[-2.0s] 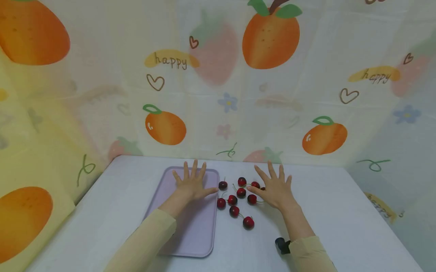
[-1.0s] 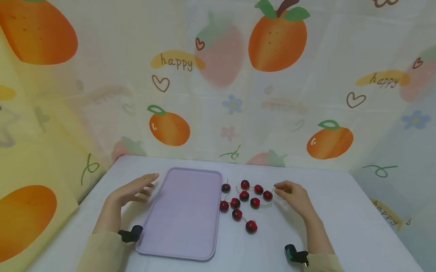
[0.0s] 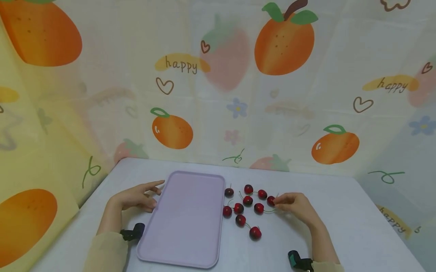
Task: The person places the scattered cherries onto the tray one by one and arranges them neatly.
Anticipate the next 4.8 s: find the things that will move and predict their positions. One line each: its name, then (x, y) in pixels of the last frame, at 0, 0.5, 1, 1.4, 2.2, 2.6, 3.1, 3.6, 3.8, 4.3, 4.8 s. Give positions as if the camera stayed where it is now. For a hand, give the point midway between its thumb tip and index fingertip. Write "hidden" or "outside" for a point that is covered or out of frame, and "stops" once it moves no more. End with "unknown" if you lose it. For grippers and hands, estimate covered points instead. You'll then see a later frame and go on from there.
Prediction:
red cherry with stem: (259, 209) (259, 209) (258, 208) (258, 208) (255, 201) (249, 193) (234, 184) (214, 176) (202, 176) (183, 174) (176, 180)
right hand: (270, 203) (268, 210) (268, 211) (267, 208) (264, 200) (260, 192) (244, 183) (223, 174) (212, 174) (191, 173) (184, 179)

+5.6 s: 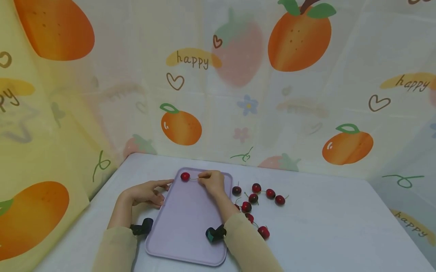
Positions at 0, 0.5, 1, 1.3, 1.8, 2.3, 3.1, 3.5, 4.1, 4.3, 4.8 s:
right hand: (195, 177) (197, 173) (211, 153) (228, 145) (261, 151) (282, 170) (284, 191) stops

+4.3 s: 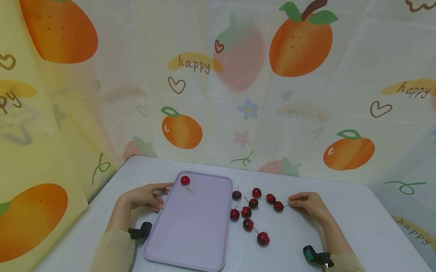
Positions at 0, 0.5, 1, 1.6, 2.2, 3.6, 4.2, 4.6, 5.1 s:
red cherry with stem: (278, 206) (276, 205) (275, 198) (268, 187) (254, 171) (202, 163) (185, 174) (180, 182) (178, 189)
right hand: (283, 200) (284, 197) (284, 192) (279, 181) (266, 167) (214, 162) (197, 174) (192, 181) (189, 187)

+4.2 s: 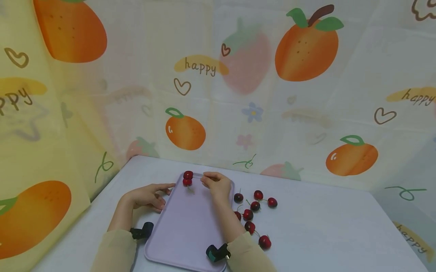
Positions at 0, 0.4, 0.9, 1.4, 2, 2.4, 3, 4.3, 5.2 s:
red cherry with stem: (188, 175) (183, 183) (181, 190) (179, 194) stops
right hand: (200, 175) (195, 182) (191, 188) (190, 192) (189, 193) (191, 192) (195, 188) (249, 182) (262, 218)

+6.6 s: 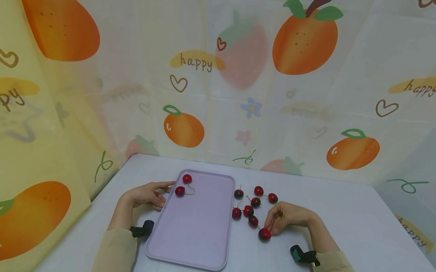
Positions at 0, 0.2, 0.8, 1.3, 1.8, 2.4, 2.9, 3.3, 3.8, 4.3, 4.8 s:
red cherry with stem: (264, 235) (266, 235) (265, 232) (261, 228) (254, 219) (247, 208) (232, 195) (217, 188) (198, 182) (187, 185) (182, 191)
right hand: (266, 228) (265, 228) (265, 224) (260, 220) (254, 212) (248, 202) (234, 191) (220, 184) (202, 179) (191, 182) (186, 188)

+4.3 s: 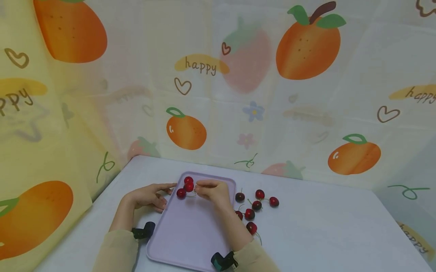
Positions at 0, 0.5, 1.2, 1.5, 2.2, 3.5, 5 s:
red cherry with stem: (189, 187) (183, 193) (178, 203) stops
right hand: (193, 184) (187, 190) (181, 198) (181, 200) (181, 200) (212, 184) (257, 216)

